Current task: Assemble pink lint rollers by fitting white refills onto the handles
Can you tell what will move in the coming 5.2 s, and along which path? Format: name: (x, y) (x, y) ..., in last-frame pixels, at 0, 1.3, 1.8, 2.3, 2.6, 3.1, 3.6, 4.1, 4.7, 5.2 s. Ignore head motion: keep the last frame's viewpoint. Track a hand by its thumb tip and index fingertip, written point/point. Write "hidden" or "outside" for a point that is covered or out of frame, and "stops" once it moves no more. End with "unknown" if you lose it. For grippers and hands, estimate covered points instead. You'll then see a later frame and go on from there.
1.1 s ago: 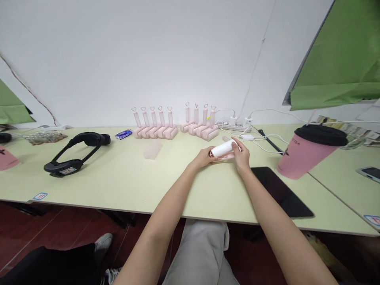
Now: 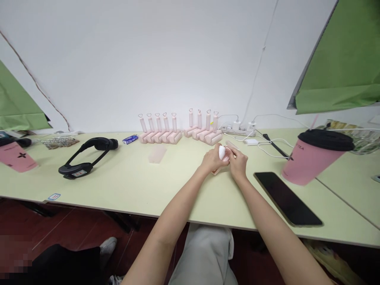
white lint roller refill: (222, 152) (227, 157) (204, 150) (193, 152) (193, 151) (197, 152) (198, 153) (199, 154) (202, 155) (200, 150)
pink roller head frame: (224, 161) (225, 174) (210, 158) (198, 151) (199, 152) (204, 153) (205, 154) (205, 155) (208, 157) (206, 154)
pink roller handle: (232, 146) (232, 146) (234, 146) (214, 158) (215, 156) (216, 153) (216, 156) (217, 158) (219, 160) (217, 156)
left hand: (229, 161)/(223, 148) (232, 166)/(222, 146) (211, 146)/(205, 146) (195, 144)/(198, 145) (197, 145)/(199, 146) (202, 146)/(202, 148) (204, 147)/(203, 148) (205, 148)/(202, 147) (208, 149)/(205, 148) (164, 150)/(160, 144)
right hand: (228, 149)/(224, 148) (233, 149)/(226, 152) (236, 149)/(238, 144) (225, 159)/(218, 154) (219, 153)/(221, 155) (223, 154)/(219, 153) (220, 157)/(221, 157) (219, 158)/(222, 161) (217, 159)/(223, 162) (216, 156)/(221, 161)

